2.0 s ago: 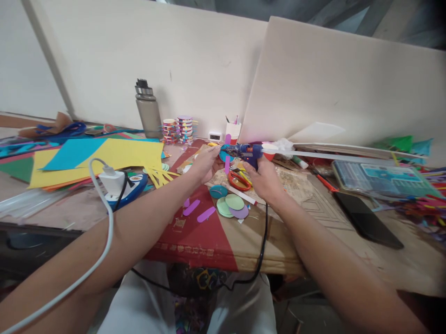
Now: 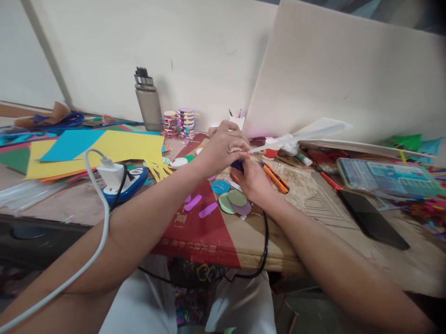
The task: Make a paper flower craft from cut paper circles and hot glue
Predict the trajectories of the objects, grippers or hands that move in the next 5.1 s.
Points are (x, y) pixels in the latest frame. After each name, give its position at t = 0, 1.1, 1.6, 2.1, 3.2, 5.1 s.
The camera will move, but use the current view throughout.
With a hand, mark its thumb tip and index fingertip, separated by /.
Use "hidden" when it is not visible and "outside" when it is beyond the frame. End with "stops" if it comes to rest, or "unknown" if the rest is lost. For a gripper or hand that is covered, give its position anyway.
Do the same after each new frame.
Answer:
blue hot glue gun: (238, 164) (247, 151) (258, 148) (248, 152) (254, 147) (302, 178)
teal paper circle with purple petals: hidden (216, 169) (216, 169) (216, 155) (228, 155) (208, 132)
left hand: (250, 155)/(251, 155) (210, 159)/(206, 161) unknown
right hand: (234, 168)/(233, 164) (243, 160)/(241, 155) (250, 157)/(248, 151) (243, 161)/(242, 156) (249, 157)/(248, 154) (299, 172)/(303, 177)

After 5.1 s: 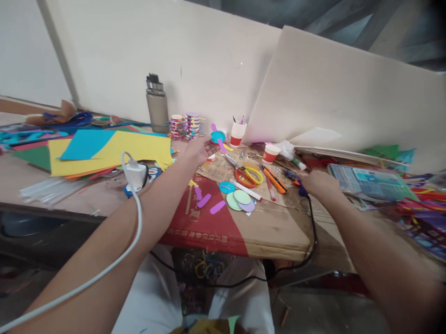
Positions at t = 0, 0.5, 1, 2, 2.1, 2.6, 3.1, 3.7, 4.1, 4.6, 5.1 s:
teal paper circle with purple petals: (218, 137) (216, 137) (216, 138) (211, 134) (206, 129) (188, 115) (189, 116) (227, 140) (236, 141) (243, 139) (245, 138)
white round cap: (190, 163) (190, 163) (190, 163) (190, 163) (190, 163) (190, 163) (194, 161) (243, 152) (244, 149) (247, 145) (249, 144)
left hand: (214, 136)/(212, 135) (212, 137)/(211, 135) (212, 137)/(212, 136) (207, 133)/(205, 132) (201, 129)/(199, 127) (184, 115)/(182, 118) (185, 118)/(184, 119) (224, 138)/(219, 138) (234, 142)/(229, 141) (241, 147)/(240, 138) (242, 147)/(242, 138)
right hand: (295, 175)/(299, 179) (216, 195)/(213, 195) (230, 172)/(228, 172) (248, 169)/(246, 171) (242, 173)/(240, 175) (206, 162)/(204, 159) (190, 166)/(194, 157) (238, 161)/(245, 147) (236, 154)/(246, 141) (239, 150)/(248, 145) (240, 148)/(250, 145)

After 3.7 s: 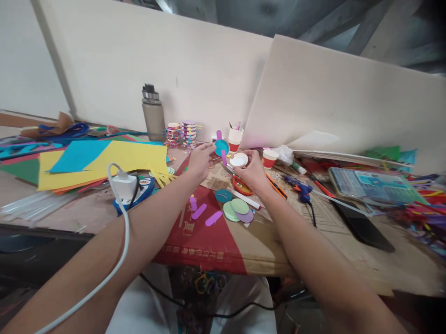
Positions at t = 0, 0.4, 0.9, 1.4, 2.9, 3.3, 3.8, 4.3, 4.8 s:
teal paper circle with purple petals: (222, 148) (230, 148) (237, 146) (239, 145) (236, 160) (236, 153) (237, 153) (234, 155) (233, 156)
left hand: (220, 145)/(215, 146) (230, 149)/(225, 148) (237, 154)/(236, 145) (238, 155)/(238, 145) (236, 162)/(239, 161) (235, 159)/(235, 152) (236, 157)/(236, 151) (233, 156)/(234, 152) (232, 155)/(232, 152)
right hand: (235, 169)/(242, 154) (233, 161)/(243, 148) (235, 157)/(245, 152) (236, 156)/(246, 152) (233, 160)/(244, 166) (234, 159)/(244, 160) (235, 158)/(244, 158) (243, 152)/(244, 152) (245, 153)/(245, 158)

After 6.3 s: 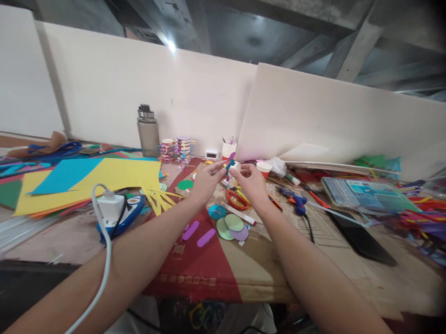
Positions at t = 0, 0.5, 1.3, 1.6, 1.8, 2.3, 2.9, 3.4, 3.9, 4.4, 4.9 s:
teal paper circle with purple petals: (229, 165) (232, 164) (231, 170) (233, 173) (233, 175) (234, 177) (231, 172) (228, 165) (227, 163) (232, 166) (234, 173)
left hand: (231, 169)/(231, 162) (233, 170)/(231, 161) (231, 172)/(227, 168) (233, 173)/(231, 172) (233, 173)/(233, 174) (233, 174)/(234, 175) (231, 170)/(230, 172) (229, 173)/(226, 164) (227, 172)/(225, 160) (231, 170)/(231, 165) (232, 170)/(234, 171)

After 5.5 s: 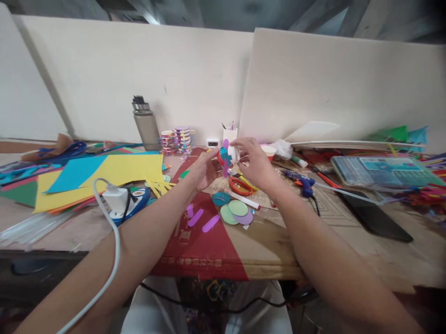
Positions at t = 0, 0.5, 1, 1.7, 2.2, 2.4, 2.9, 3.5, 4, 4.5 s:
teal paper circle with purple petals: (224, 155) (226, 154) (224, 150) (225, 147) (226, 147) (227, 147) (228, 151) (233, 159) stops
left hand: (221, 148)/(226, 154) (225, 153)/(227, 150) (224, 156)/(226, 144) (224, 157)/(224, 144) (225, 158)/(224, 144) (226, 158)/(226, 144) (226, 156)/(229, 150) (231, 156)/(233, 158) (232, 158)/(235, 158) (234, 159)/(237, 160)
right hand: (241, 165)/(228, 146) (229, 162)/(232, 147) (227, 164)/(230, 138) (226, 164)/(229, 144) (226, 161)/(230, 144) (226, 161)/(229, 145) (228, 158)/(231, 149) (231, 157)/(236, 158) (232, 159)/(237, 159) (233, 158)/(240, 159)

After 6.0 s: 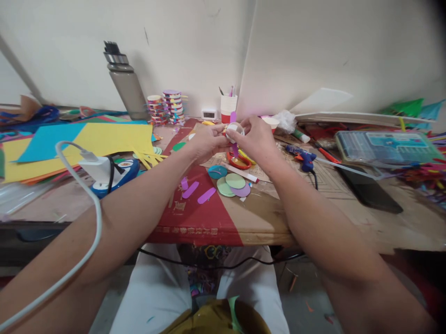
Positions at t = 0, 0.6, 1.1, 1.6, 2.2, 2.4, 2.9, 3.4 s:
teal paper circle with purple petals: (233, 131) (232, 131) (232, 123) (226, 114) (226, 118) (225, 121) (224, 126) (226, 128)
white round cap: (235, 132) (232, 131) (233, 126) (227, 123) (228, 124) (225, 123) (224, 126) (226, 131)
left hand: (237, 143)/(241, 132) (231, 140)/(240, 126) (231, 139)/(238, 117) (232, 129)/(232, 118) (232, 128)/(231, 123) (232, 128)/(229, 123) (225, 121)/(225, 130) (229, 126)/(226, 134)
right hand: (228, 130)/(240, 129) (233, 122)/(237, 128) (234, 126)/(238, 122) (231, 120)/(235, 120) (230, 118)/(234, 124) (231, 116)/(233, 124) (231, 114)/(234, 130) (226, 128)/(233, 132)

